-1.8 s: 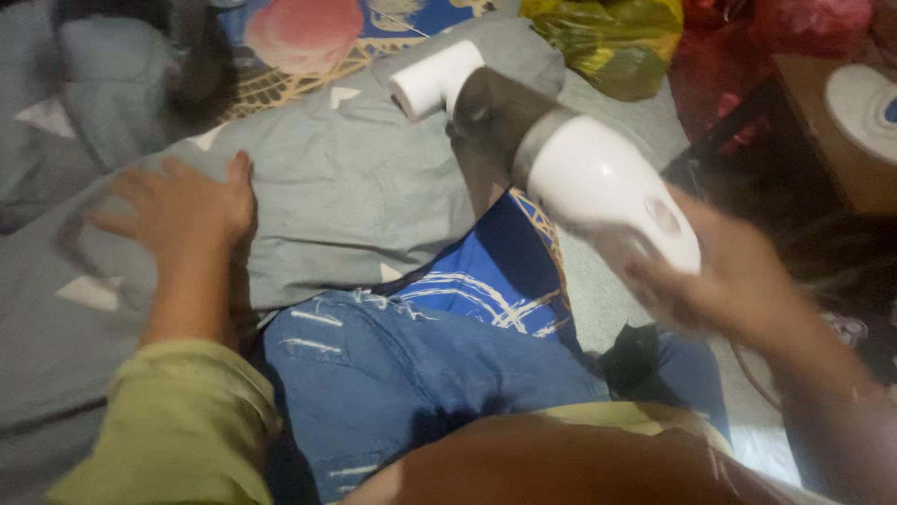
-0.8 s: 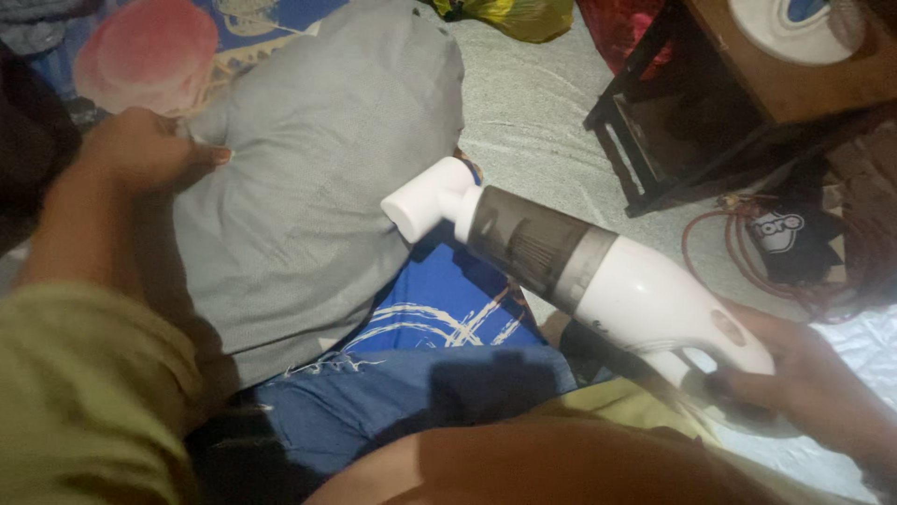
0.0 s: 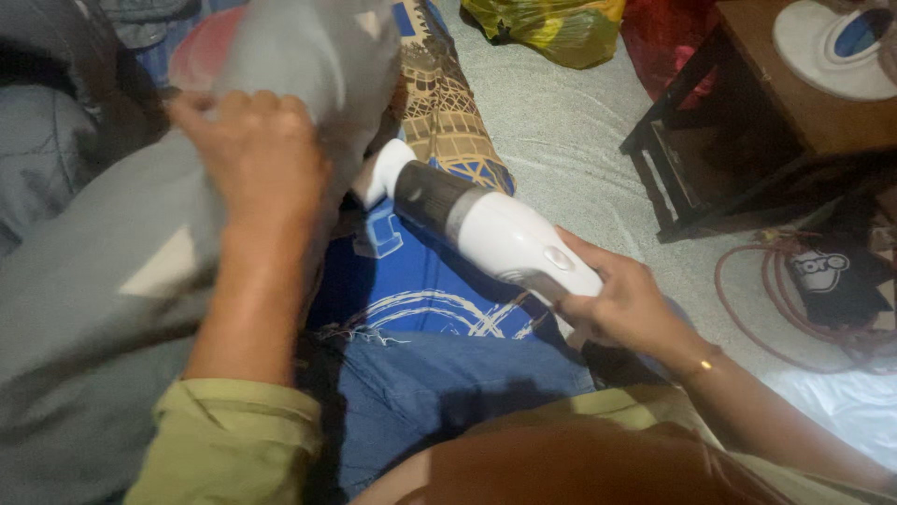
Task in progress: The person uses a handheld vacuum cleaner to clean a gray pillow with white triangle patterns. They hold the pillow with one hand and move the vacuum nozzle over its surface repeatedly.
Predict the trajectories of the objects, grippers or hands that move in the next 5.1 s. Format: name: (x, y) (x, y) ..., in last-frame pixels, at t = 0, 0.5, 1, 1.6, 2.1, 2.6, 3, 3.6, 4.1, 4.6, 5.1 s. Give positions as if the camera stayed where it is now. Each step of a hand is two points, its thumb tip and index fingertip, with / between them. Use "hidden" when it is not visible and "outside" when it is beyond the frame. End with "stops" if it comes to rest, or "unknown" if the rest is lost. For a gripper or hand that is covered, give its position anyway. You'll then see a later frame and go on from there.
white handheld vacuum cleaner: (479, 224) (651, 197) (600, 212) (593, 232) (607, 193) (580, 191) (606, 276) (587, 229) (580, 235) (585, 181) (590, 218)
long gray pillow with white triangles: (182, 238) (277, 272) (308, 259) (313, 261) (327, 260) (324, 260) (322, 253) (314, 258) (315, 265) (313, 287) (307, 311)
left hand: (286, 136)/(285, 129) (441, 206)/(438, 210) (478, 236)/(469, 224) (438, 194)/(382, 159) (451, 209)/(396, 172) (469, 214)/(391, 170) (448, 202)/(387, 170) (416, 204)/(412, 194) (408, 193)/(397, 177) (282, 216)/(214, 185) (387, 248)/(300, 193)
right hand: (564, 304)/(553, 230) (716, 319)/(719, 254) (670, 329)/(680, 250) (668, 338)/(677, 275) (669, 294)/(659, 256) (639, 264)/(621, 267) (666, 328)/(652, 344) (655, 312)/(631, 311) (644, 336)/(640, 294) (653, 281)/(649, 221) (704, 316)/(711, 230)

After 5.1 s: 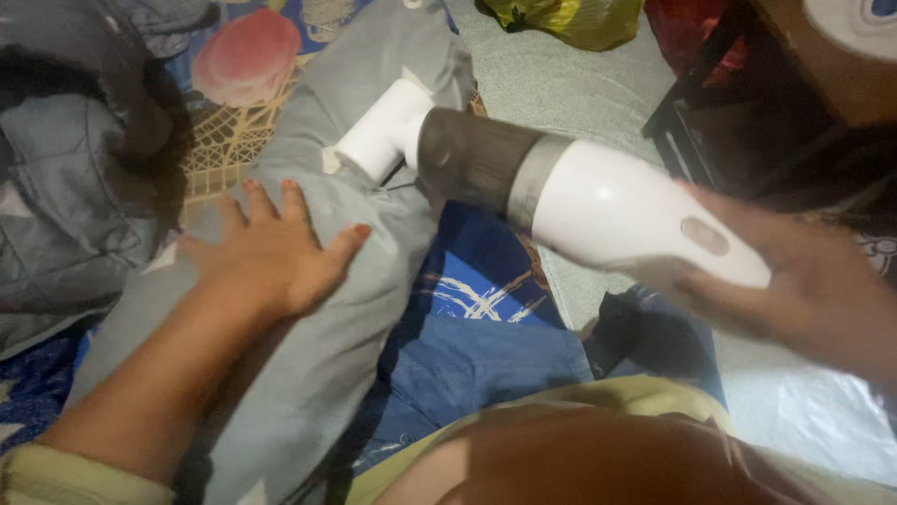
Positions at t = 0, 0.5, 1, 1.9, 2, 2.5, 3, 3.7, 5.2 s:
white handheld vacuum cleaner: (561, 194) (497, 126) (502, 104) (421, 96) (414, 88) (460, 127) (463, 81) (429, 66) (622, 223)
long gray pillow with white triangles: (287, 288) (276, 291) (277, 289) (309, 302) (307, 301) (311, 302) (305, 304) (306, 300) (283, 257)
left hand: (359, 227)/(282, 180) (385, 253)/(306, 199) (394, 257)/(322, 201) (163, 287)/(152, 293) (157, 293)/(153, 298) (154, 300)/(145, 307) (163, 305)/(132, 310) (159, 298)/(136, 301) (215, 210)/(174, 206)
right hand: (674, 288)/(684, 201) (593, 212)/(591, 124) (596, 177)/(600, 103) (514, 164)/(515, 60) (501, 155)/(499, 52) (582, 157)/(549, 67) (543, 90)/(501, 12) (547, 80)/outside (740, 292)/(731, 229)

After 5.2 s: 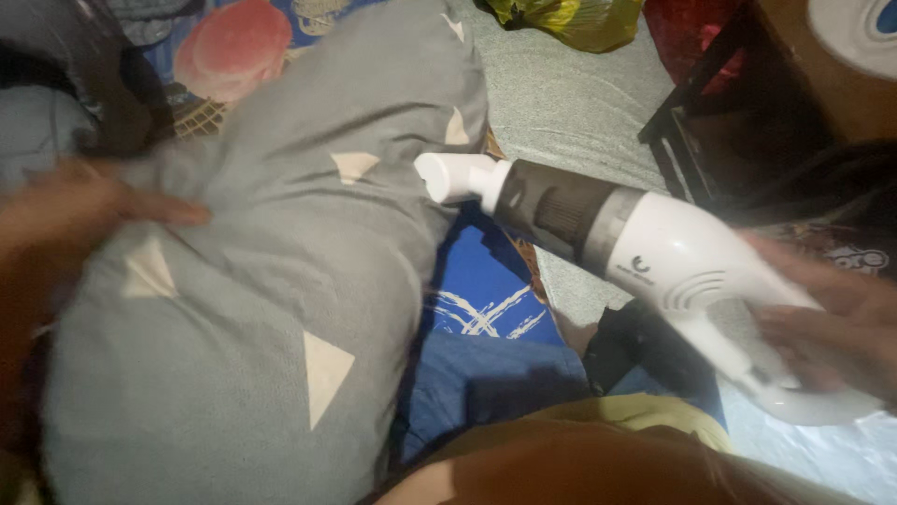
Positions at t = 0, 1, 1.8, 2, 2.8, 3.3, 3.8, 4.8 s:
white handheld vacuum cleaner: (631, 241) (524, 176) (528, 154) (517, 87) (433, 146) (271, 236) (326, 182) (101, 317)
long gray pillow with white triangles: (273, 267) (210, 234) (246, 252) (245, 253) (179, 301) (180, 340) (179, 346) (99, 377)
left hand: (201, 218)/(155, 210) (353, 192)/(323, 176) (389, 237)/(327, 159) (388, 240)/(328, 163) (253, 265)/(191, 248) outside outside outside
right hand: (752, 320)/(743, 253) (610, 245)/(624, 188) (580, 254)/(611, 186) (557, 180)/(587, 110) (545, 235)/(533, 132) (422, 266)/(365, 173) (475, 183)/(428, 106) (292, 274)/(201, 206)

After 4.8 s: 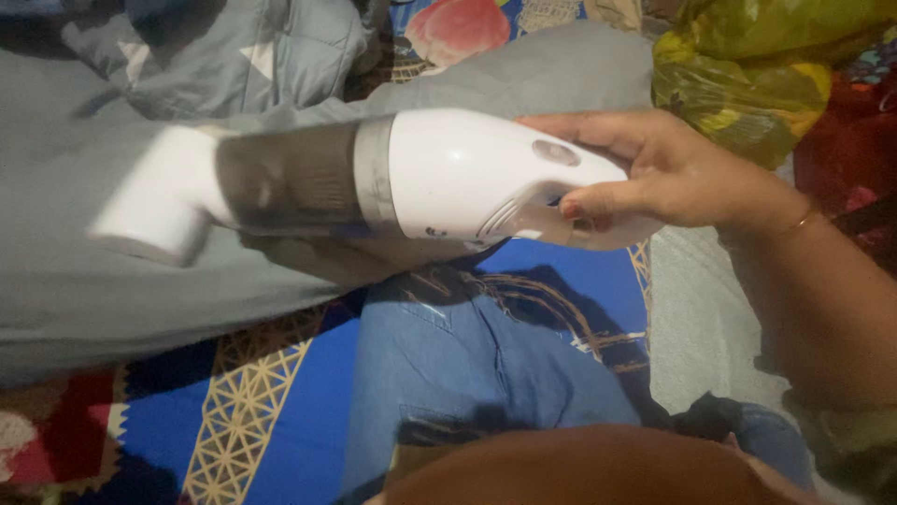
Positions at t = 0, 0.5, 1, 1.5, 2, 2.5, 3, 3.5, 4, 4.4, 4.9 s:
white handheld vacuum cleaner: (406, 175) (535, 139) (520, 190) (418, 187) (639, 133) (606, 163) (652, 208) (723, 153) (680, 257) (694, 173) (665, 265)
long gray pillow with white triangles: (280, 231) (303, 210) (302, 218) (284, 231) (304, 212) (339, 194) (351, 190) (350, 182) (354, 184) (356, 176) (382, 185)
left hand: (145, 234)/(123, 233) (190, 212)/(166, 212) (195, 216)/(172, 213) (165, 215)/(140, 213) (150, 193)/(126, 193) (252, 189)/(227, 176) (250, 193)/(229, 182) (252, 196)/(231, 185) (248, 199)/(229, 191) (270, 191)/(230, 179) (459, 159)/(414, 120)
right hand: (571, 207)/(523, 127) (649, 200)/(642, 126) (640, 224)/(632, 202) (539, 211)/(537, 180) (709, 208)/(738, 196) (665, 240)/(697, 213) (694, 294)/(727, 273) (734, 231)/(753, 237) (693, 340)/(700, 340) (695, 252)/(702, 255) (680, 358)/(693, 348)

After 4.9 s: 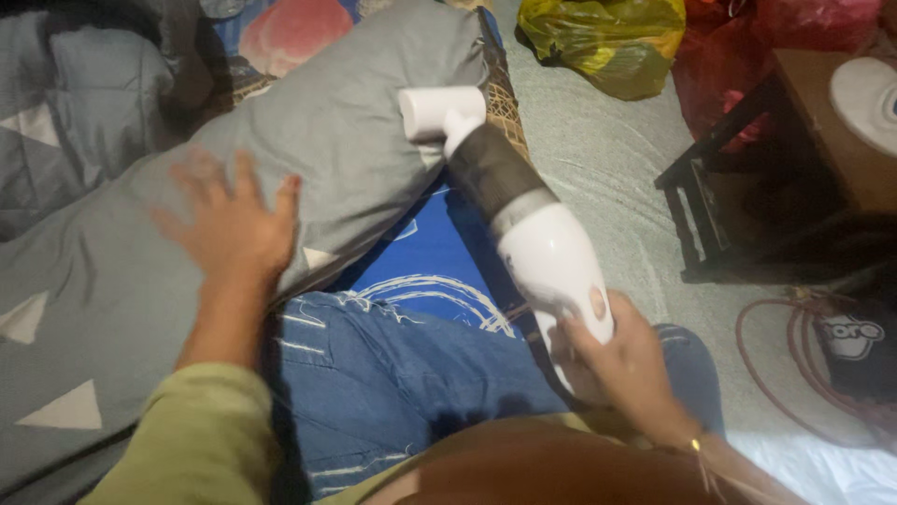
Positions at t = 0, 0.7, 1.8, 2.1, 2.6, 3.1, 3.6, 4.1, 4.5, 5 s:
white handheld vacuum cleaner: (533, 231) (529, 237) (518, 85) (479, 104) (486, 117) (515, 57) (580, 173) (568, 114) (579, 99) (579, 103)
long gray pillow with white triangles: (217, 231) (235, 222) (219, 226) (217, 232) (217, 235) (212, 235) (221, 221) (248, 199) (274, 194) (287, 182)
left hand: (292, 181)/(236, 151) (326, 186)/(270, 152) (327, 191)/(260, 158) (325, 193)/(258, 159) (327, 192)/(259, 159) (326, 193)/(257, 160) (324, 193)/(260, 164) (315, 208)/(254, 181) (316, 206)/(252, 179) (318, 200)/(241, 173)
right hand: (566, 320)/(580, 304) (571, 332)/(602, 256) (582, 159)/(599, 65) (563, 178)/(563, 87) (595, 164)/(576, 77) (580, 125)/(598, 39) (631, 247)/(661, 188) (599, 173)/(598, 159) (612, 155)/(608, 132) (644, 177)/(653, 91)

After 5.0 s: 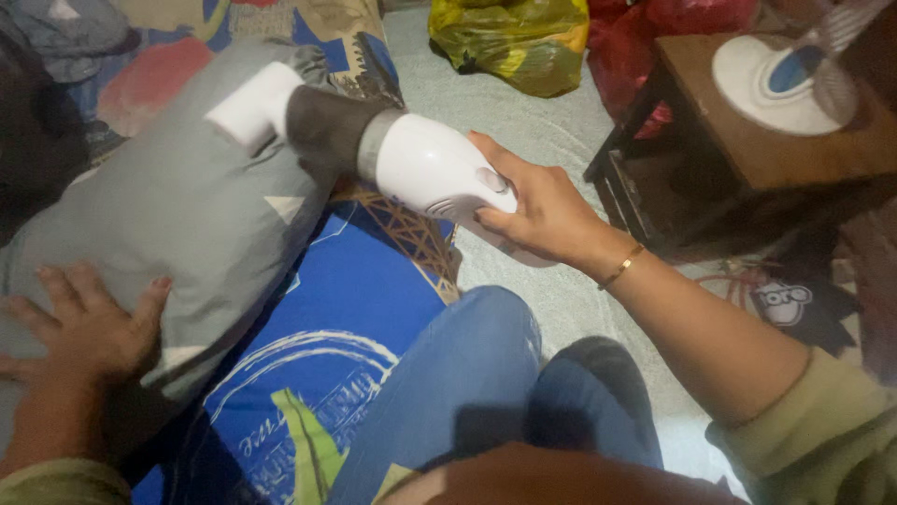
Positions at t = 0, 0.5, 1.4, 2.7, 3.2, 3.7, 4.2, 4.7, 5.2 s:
white handheld vacuum cleaner: (395, 154) (392, 20) outside outside outside outside outside outside outside
long gray pillow with white triangles: (126, 267) (141, 220) (46, 245) outside (20, 324) (28, 206) (111, 170) (131, 231) (91, 120)
left hand: (163, 282)/(70, 266) (249, 235)/(91, 227) (263, 238)/(173, 235) (295, 44)/(332, 58) (309, 111)/(322, 131) (347, 60)/(358, 84) (296, 32)/(330, 75) (296, 103)/(321, 116) (301, 29)/(318, 43)
right hand: (480, 220)/(470, 131) (500, 36)/outside outside outside outside outside outside outside outside

